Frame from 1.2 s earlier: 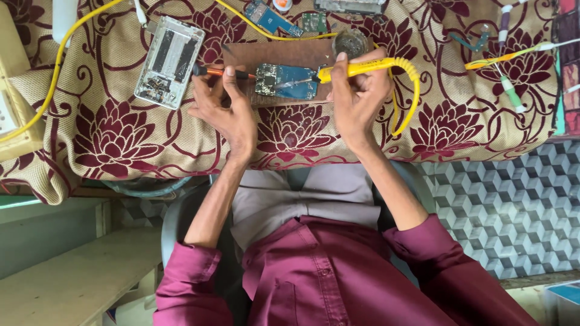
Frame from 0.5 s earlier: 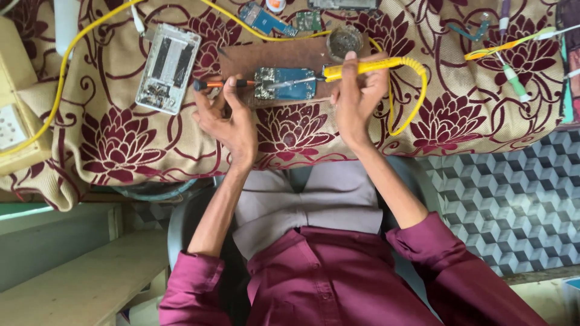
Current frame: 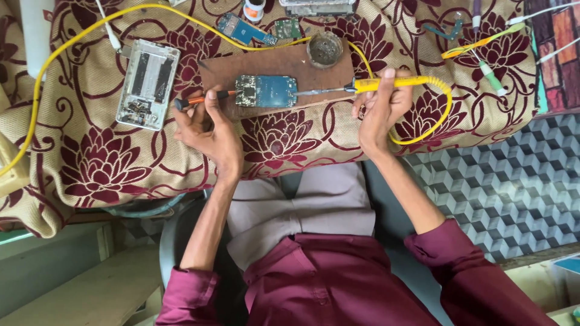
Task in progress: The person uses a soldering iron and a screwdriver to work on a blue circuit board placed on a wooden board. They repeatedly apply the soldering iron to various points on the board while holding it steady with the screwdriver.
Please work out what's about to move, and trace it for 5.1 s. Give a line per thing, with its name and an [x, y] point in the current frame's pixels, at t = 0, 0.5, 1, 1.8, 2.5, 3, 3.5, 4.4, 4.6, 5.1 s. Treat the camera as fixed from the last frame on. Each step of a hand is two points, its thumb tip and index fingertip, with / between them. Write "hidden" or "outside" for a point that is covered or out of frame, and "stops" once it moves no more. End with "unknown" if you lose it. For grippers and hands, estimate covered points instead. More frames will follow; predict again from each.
left hand: [210, 96]/[199, 96] [210, 93]/[203, 96] [212, 93]/[204, 94] [207, 96]/[207, 95] [208, 92]/[211, 93] stops
right hand: [390, 72]/[380, 80] [376, 91]/[373, 93] [394, 87]/[387, 81] [372, 106]/[373, 98] [375, 113]/[377, 106] [384, 108]/[382, 101] [379, 113]/[378, 104] [376, 114]/[375, 106] [374, 114]/[375, 106] [379, 110]/[378, 103]

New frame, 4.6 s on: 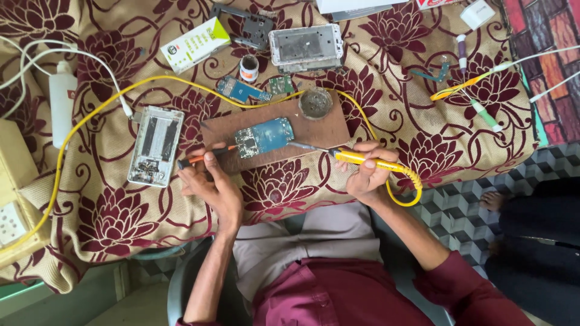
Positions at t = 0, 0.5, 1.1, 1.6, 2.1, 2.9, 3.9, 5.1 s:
right hand: [366, 164]/[367, 154] [370, 159]/[370, 151] [364, 161]/[368, 152] [364, 165]/[369, 154] [374, 158]/[374, 149] [381, 144]/[373, 135] [393, 129]/[376, 128] [383, 151]/[374, 144]

